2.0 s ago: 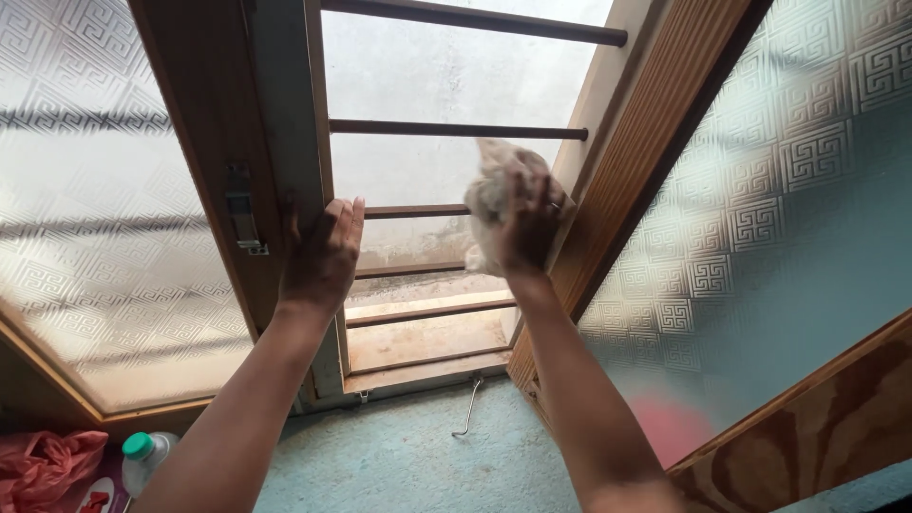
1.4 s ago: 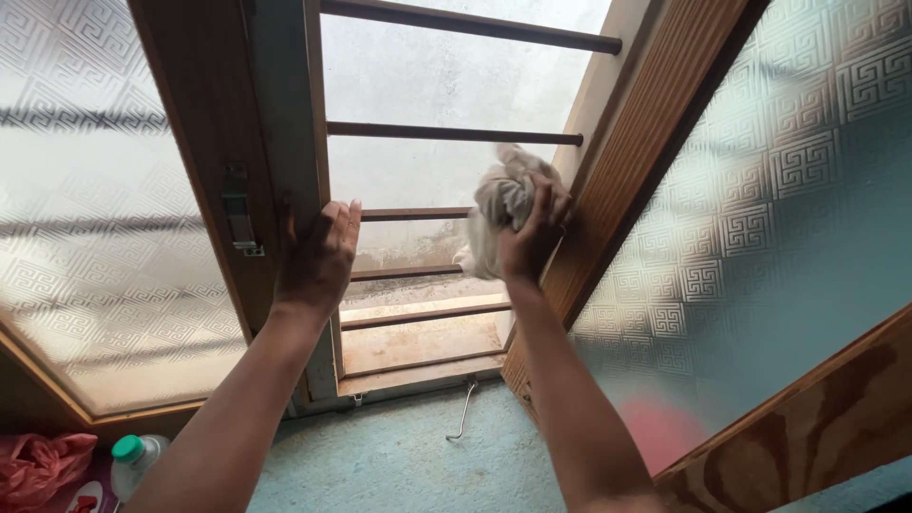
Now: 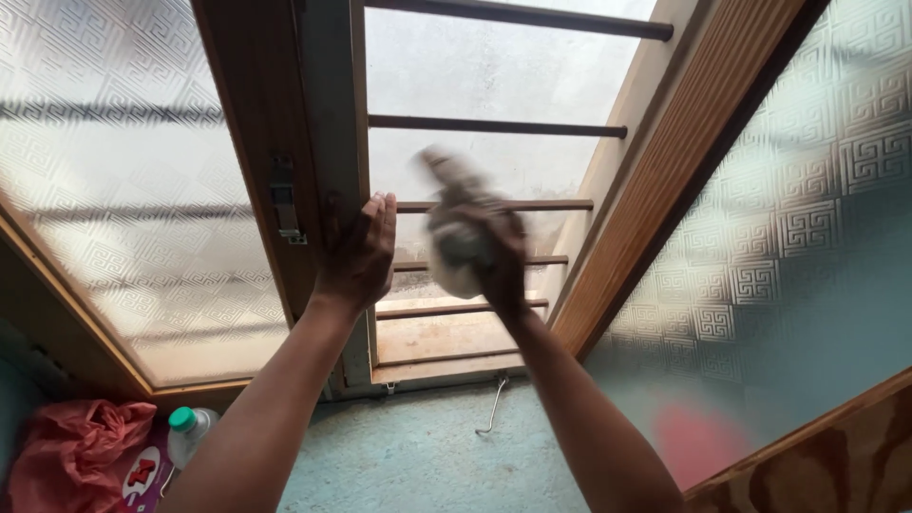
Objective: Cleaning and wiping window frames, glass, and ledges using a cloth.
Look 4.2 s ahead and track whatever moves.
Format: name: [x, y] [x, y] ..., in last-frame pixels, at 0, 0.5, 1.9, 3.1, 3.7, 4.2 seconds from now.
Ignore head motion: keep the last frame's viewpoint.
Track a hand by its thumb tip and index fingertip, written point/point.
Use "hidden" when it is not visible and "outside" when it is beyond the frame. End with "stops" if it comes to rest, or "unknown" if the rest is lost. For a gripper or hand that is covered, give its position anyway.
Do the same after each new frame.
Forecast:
off-white cleaning cloth: [467, 228] [446, 247] [423, 288] [471, 277] [409, 329] [425, 315]
right hand: [441, 245]/[450, 217] [447, 256]/[457, 227] [412, 304]/[399, 283] [450, 270]/[459, 243] [402, 363]/[378, 344] [410, 321]/[390, 298]

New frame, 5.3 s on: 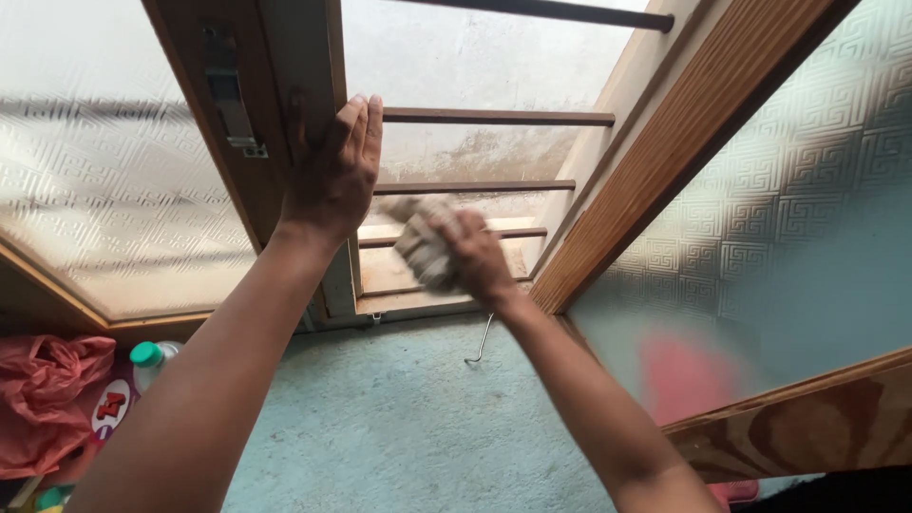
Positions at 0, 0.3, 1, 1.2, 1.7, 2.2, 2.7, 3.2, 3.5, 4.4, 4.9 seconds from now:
off-white cleaning cloth: [432, 242] [488, 254] [418, 302] [494, 289] [390, 297] [392, 300] [462, 279] [430, 315] [497, 315] [464, 290] [429, 287]
left hand: [363, 142]/[375, 94] [359, 138]/[374, 94] [363, 138]/[370, 97] [360, 162]/[382, 128] [346, 321]/[358, 313] [325, 354]/[337, 343] [303, 369]/[317, 362] [331, 368]/[353, 337] [344, 370]/[363, 350] [361, 347]/[374, 324] [360, 330]/[366, 292]
right hand: [438, 241]/[427, 214] [472, 262]/[482, 227] [427, 331]/[409, 313] [485, 283]/[479, 257] [395, 313]/[380, 282] [382, 324]/[362, 290] [451, 292]/[442, 276] [426, 332]/[403, 305] [489, 327]/[491, 285] [463, 301]/[459, 265] [422, 281]/[424, 271]

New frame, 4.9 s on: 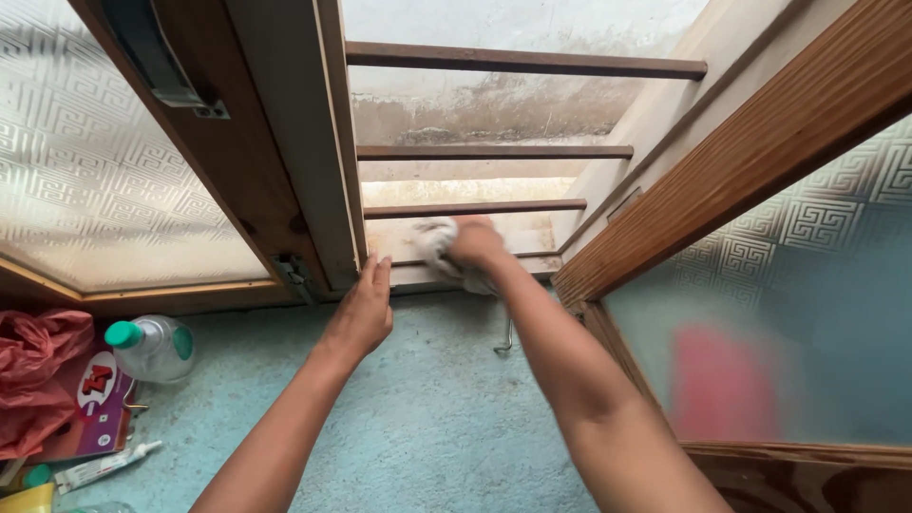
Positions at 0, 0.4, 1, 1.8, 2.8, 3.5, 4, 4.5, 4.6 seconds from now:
off-white cleaning cloth: [453, 254] [406, 255] [487, 252] [431, 248] [442, 282] [521, 249] [523, 249] [427, 305] [495, 284]
left hand: [378, 299]/[385, 257] [379, 291]/[383, 271] [373, 302]/[378, 278] [374, 306]/[378, 283] [392, 298]/[398, 276] [389, 297]/[397, 275] [395, 298]/[402, 277] [357, 307]/[376, 284] [336, 325]/[356, 300]
right hand: [446, 246]/[448, 235] [401, 265]/[387, 233] [441, 260]/[469, 217] [403, 257]/[377, 231] [447, 286]/[441, 255] [500, 248]/[512, 204] [504, 243]/[507, 214] [434, 315]/[404, 280] [473, 292]/[462, 253]

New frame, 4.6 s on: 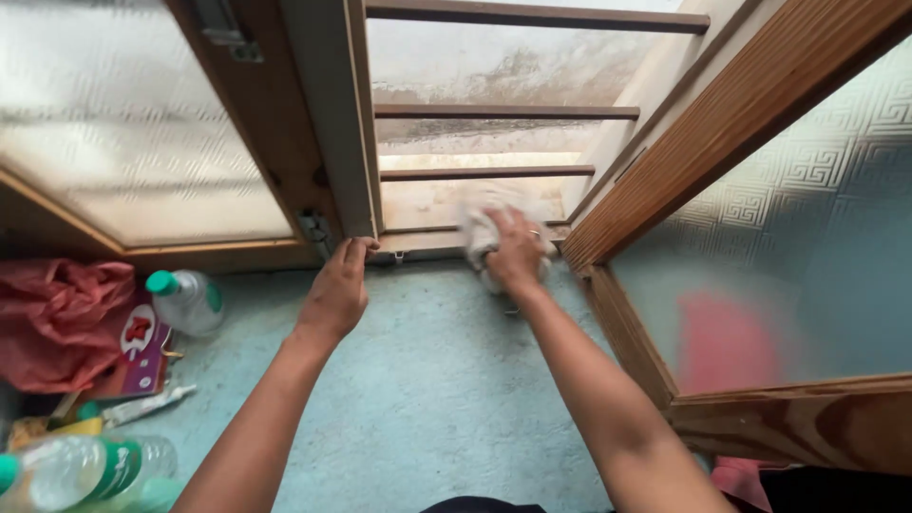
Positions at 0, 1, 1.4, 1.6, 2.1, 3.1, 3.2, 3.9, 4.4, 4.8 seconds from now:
off-white cleaning cloth: [502, 239] [462, 304] [422, 316] [408, 335] [395, 361] outside outside [308, 449] outside [413, 337]
left hand: [354, 269]/[373, 246] [267, 338]/[287, 310] [234, 445]/[256, 403] outside/[258, 489] outside outside outside outside outside outside
right hand: [481, 247]/[471, 209] [443, 320]/[433, 287] [417, 335]/[393, 289] [403, 375]/[373, 328] [390, 388]/[366, 361] outside outside/[255, 502] [319, 475]/[276, 423] outside [418, 388]/[400, 330]

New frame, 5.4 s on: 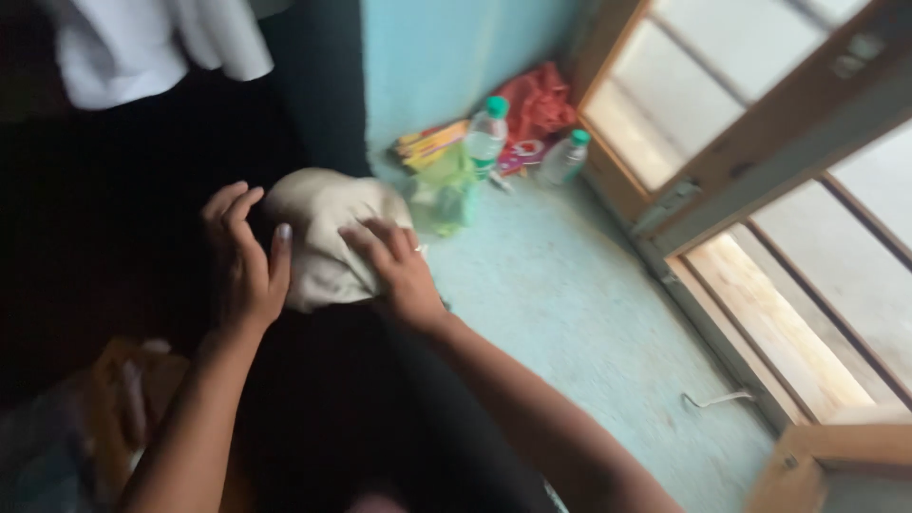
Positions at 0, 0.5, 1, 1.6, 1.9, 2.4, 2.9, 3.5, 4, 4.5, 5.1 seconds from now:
off-white cleaning cloth: [336, 237] [353, 284] [587, 301] [641, 332] [724, 344] [655, 452] [780, 445] [735, 482] [646, 451] [646, 479] [742, 482]
left hand: [284, 227]/[258, 193] [297, 245]/[284, 220] [456, 249]/[457, 229] [580, 253]/[594, 240] [660, 278]/[677, 272] [716, 389]/[740, 398] [742, 435]/[753, 431] [753, 428]/[760, 427] [757, 438]/[758, 440] [758, 437]/[759, 440] [742, 427]/[757, 435]
right hand: [366, 287]/[350, 229] [384, 281]/[363, 251] [551, 338]/[577, 287] [623, 365]/[631, 329] [709, 365]/[737, 334] [660, 484]/[685, 468] [744, 477]/[782, 431] [702, 496]/[765, 492] [630, 469]/[659, 467] [643, 506]/[676, 508] [719, 477]/[757, 468]

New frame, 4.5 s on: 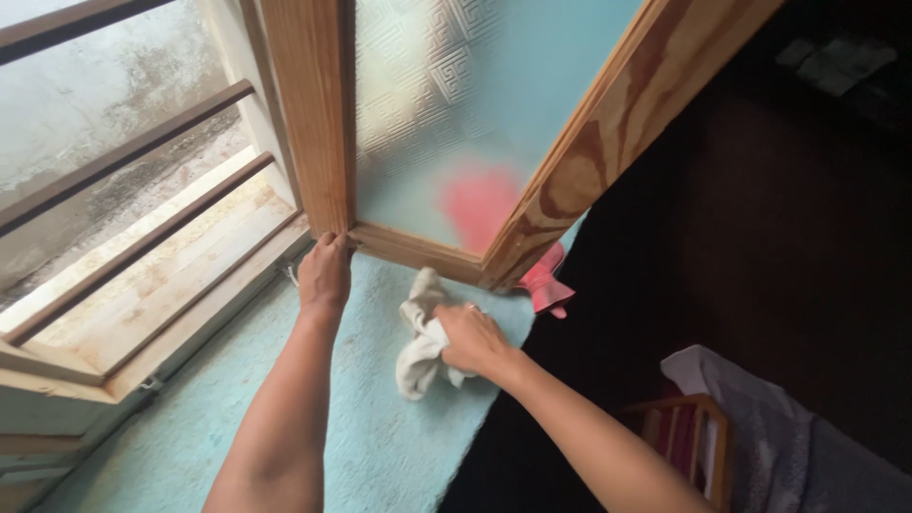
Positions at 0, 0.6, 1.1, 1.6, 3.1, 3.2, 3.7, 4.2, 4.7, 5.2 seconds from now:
off-white cleaning cloth: [430, 336] [404, 263] [437, 149] [406, 135] [486, 233] [570, 139] [547, 243] [449, 332] [425, 287] [383, 333]
left hand: [351, 246]/[353, 244] [345, 257]/[347, 244] [337, 255]/[340, 241] [333, 257]/[337, 247] [336, 245]/[341, 230] [335, 244]/[341, 234] [337, 245]/[340, 241] [338, 247]/[340, 243] [335, 245]/[335, 245] [332, 242]/[348, 239]
right hand: [455, 337]/[443, 308] [406, 280]/[388, 252] [416, 215]/[409, 172] [390, 162]/[384, 142] [475, 267]/[464, 236] [526, 226]/[508, 184] [541, 294]/[519, 277] [449, 329]/[425, 318] [433, 317]/[415, 279] [409, 350]/[378, 327]

